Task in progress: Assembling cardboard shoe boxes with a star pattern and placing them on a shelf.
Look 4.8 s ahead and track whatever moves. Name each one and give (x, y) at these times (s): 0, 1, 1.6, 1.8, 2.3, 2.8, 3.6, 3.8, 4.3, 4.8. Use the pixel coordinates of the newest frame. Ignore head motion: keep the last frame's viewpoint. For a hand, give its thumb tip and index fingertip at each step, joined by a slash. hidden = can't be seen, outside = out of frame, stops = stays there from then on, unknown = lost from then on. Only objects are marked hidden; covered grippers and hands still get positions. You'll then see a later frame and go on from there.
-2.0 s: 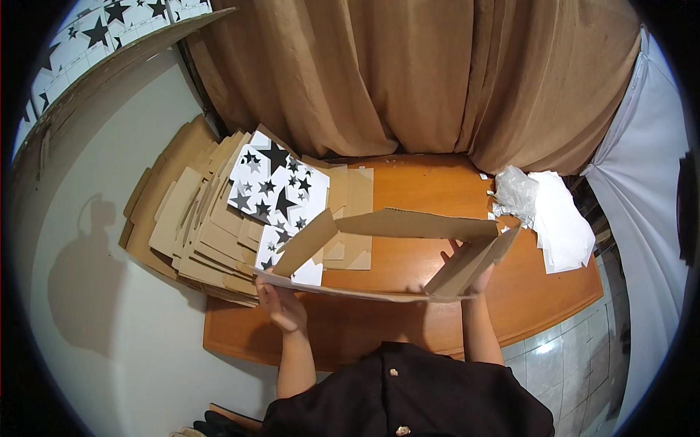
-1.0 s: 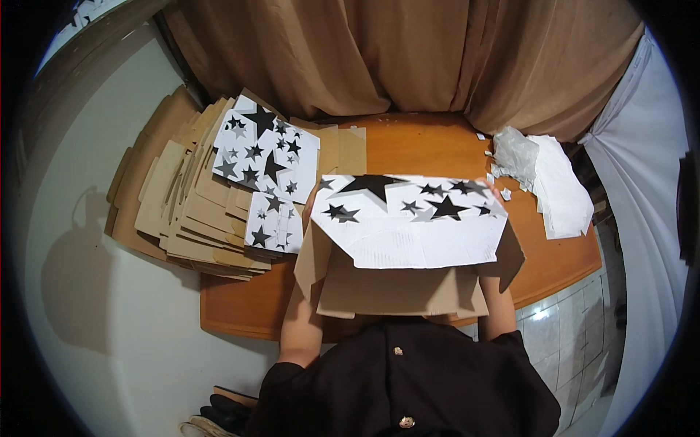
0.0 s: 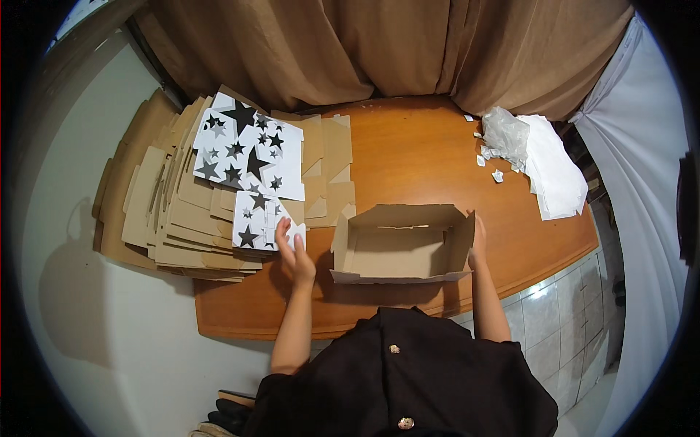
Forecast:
star-patterned shoe box: (402, 246) (397, 242) (397, 249) (396, 248) (397, 247) (419, 244) (427, 244) (427, 237) (421, 229) (422, 224)
left hand: (296, 236)/(285, 220) (349, 261)/(339, 242) (353, 261)/(349, 247) (350, 237)/(329, 217) (350, 230)/(329, 222) (329, 240)/(341, 225) (387, 269)/(369, 226) (391, 263)/(360, 219) (387, 260)/(352, 220) (388, 263)/(366, 226)
right hand: (474, 217)/(466, 209) (446, 231)/(450, 210) (436, 233)/(449, 213) (436, 232)/(446, 220) (452, 221)/(461, 218) (502, 225)/(496, 236) (466, 271)/(485, 234) (462, 257)/(486, 226) (461, 199)/(479, 176) (389, 259)/(379, 251)

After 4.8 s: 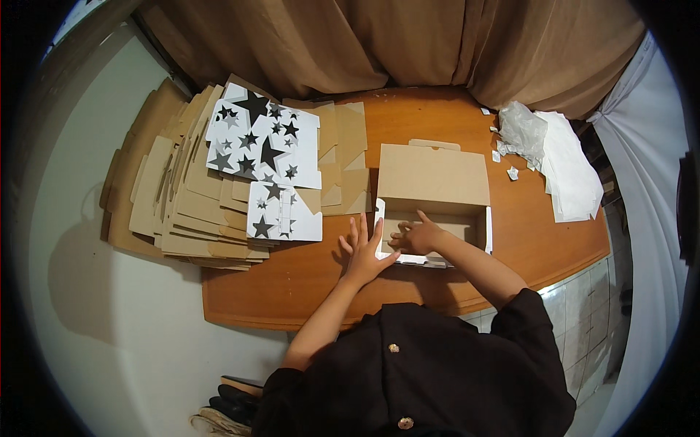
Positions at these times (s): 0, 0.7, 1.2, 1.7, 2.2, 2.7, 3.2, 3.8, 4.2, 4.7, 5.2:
star-patterned shoe box: (433, 221) (430, 223) (431, 220) (459, 208) (479, 193) stops
white tissue paper sheet: (569, 167) (569, 167) (569, 167) (569, 167) (576, 170) (593, 200) (618, 189) (511, 187) (506, 198) (494, 197) (491, 204)
left hand: (397, 258)/(377, 219) (394, 260)/(378, 223) (390, 256)/(375, 222) (411, 241)/(400, 212) (435, 230)/(418, 197) (539, 214)/(548, 187) (578, 177)/(580, 172) (461, 139)/(451, 138) (492, 183)/(498, 158) (486, 229)/(493, 218) (473, 227)/(479, 222)
right hand: (398, 253)/(389, 245) (420, 259)/(449, 233) (449, 220)/(449, 206) (500, 228)/(505, 214) (554, 224)/(557, 216) (567, 225)/(568, 222) (609, 236)/(629, 215) (530, 211)/(531, 212) (515, 222)/(521, 222) (515, 189)/(515, 182) (518, 186)/(518, 182)

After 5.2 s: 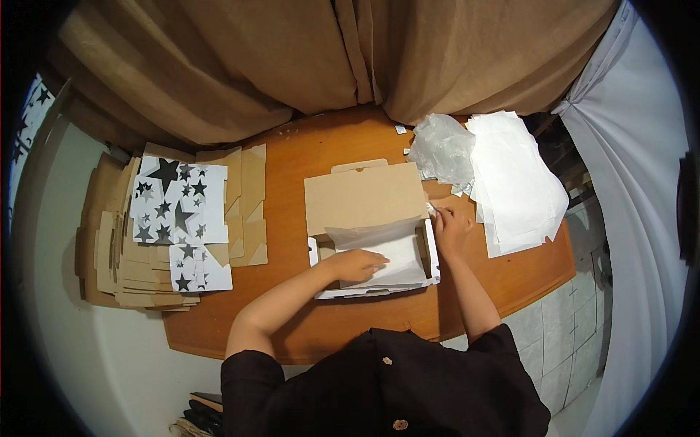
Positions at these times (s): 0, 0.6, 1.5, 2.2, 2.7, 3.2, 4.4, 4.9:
small silica gel packet: (432, 210) (441, 228) (434, 236) (416, 235) (418, 232) (412, 243) (407, 240) (407, 264)
left hand: (374, 272)/(386, 263) (353, 256)/(345, 249) (333, 236)/(346, 203) (341, 264)/(348, 251) (365, 261)/(365, 256) (371, 273)/(371, 259) (365, 266)/(363, 228) (416, 226)/(405, 262)
right hand: (438, 217)/(440, 211) (446, 237)/(445, 232) (440, 245)/(440, 241) (423, 244)/(424, 239) (425, 242)/(426, 238) (417, 247)/(419, 243) (409, 246)/(409, 242) (415, 266)/(416, 266)

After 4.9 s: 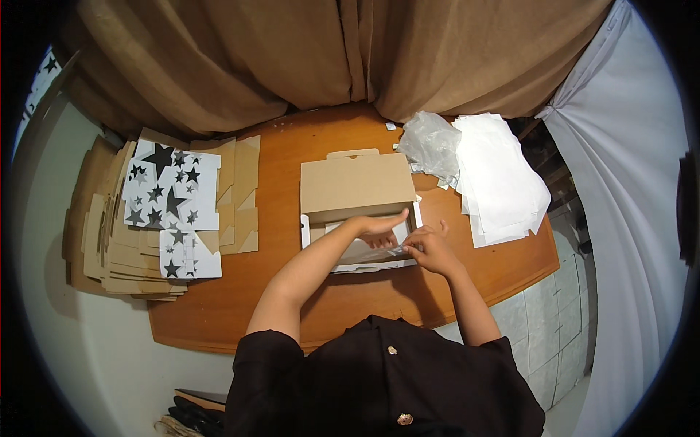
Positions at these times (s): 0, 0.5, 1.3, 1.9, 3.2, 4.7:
star-patterned shoe box: (360, 223) (360, 223) (364, 225) (366, 241) (364, 238) (361, 230)
small silica gel packet: (398, 250) (391, 228) (379, 239) (379, 239) hidden hidden
left hand: (406, 214)/(394, 251) (373, 241)/(363, 234) (323, 249)/(312, 229) (340, 278)/(346, 263) (341, 274)/(338, 263) unknown
right hand: (406, 251)/(406, 251) (400, 230)/(402, 230) (407, 181)/(425, 172) (423, 206)/(447, 182) (399, 272)/(404, 257) (376, 274)/(367, 265)

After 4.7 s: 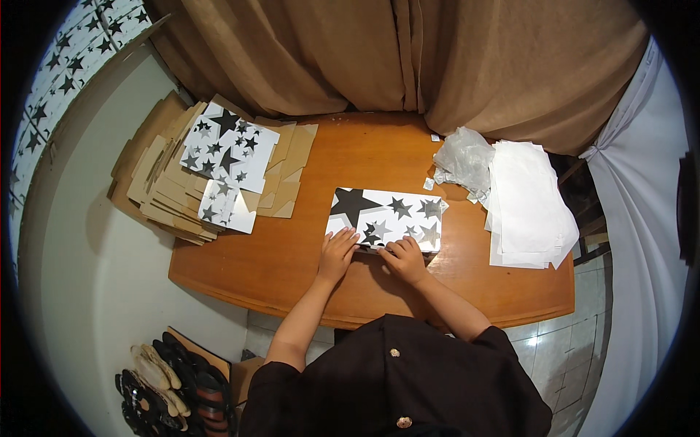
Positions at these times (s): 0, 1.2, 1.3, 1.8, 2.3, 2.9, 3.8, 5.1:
star-patterned shoe box: (385, 221) (386, 220) (386, 223) (360, 257) (316, 280) (129, 415) hidden hidden
right hand: (388, 264)/(382, 252) (386, 248)/(387, 232) (389, 253)/(394, 233) (402, 316)/(402, 298) (354, 337)/(363, 300) (207, 427)/(171, 393) unknown

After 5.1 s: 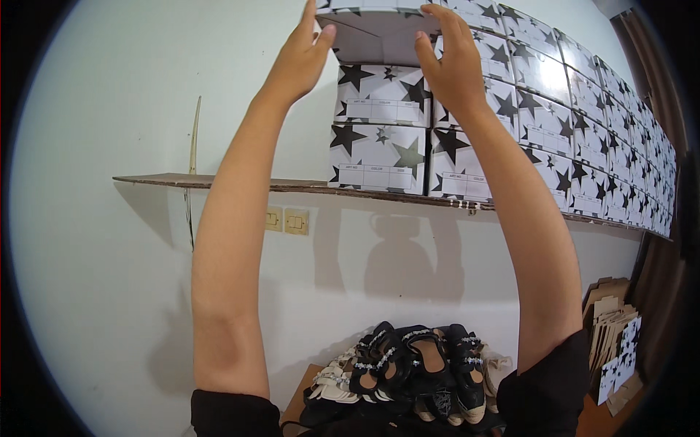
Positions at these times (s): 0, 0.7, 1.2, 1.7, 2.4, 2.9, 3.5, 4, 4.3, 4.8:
star-patterned shoe box: (375, 31) (382, 62) hidden hidden hidden hidden hidden hidden hidden hidden
left hand: (334, 26)/outside (331, 152)/(346, 127) (328, 377)/(326, 355) outside/(510, 434) (575, 424)/(585, 420) (594, 394)/(599, 391) (629, 383)/(627, 384) unknown
right hand: (422, 37)/(427, 9) (428, 155)/(431, 114) (503, 385)/(511, 377) unknown

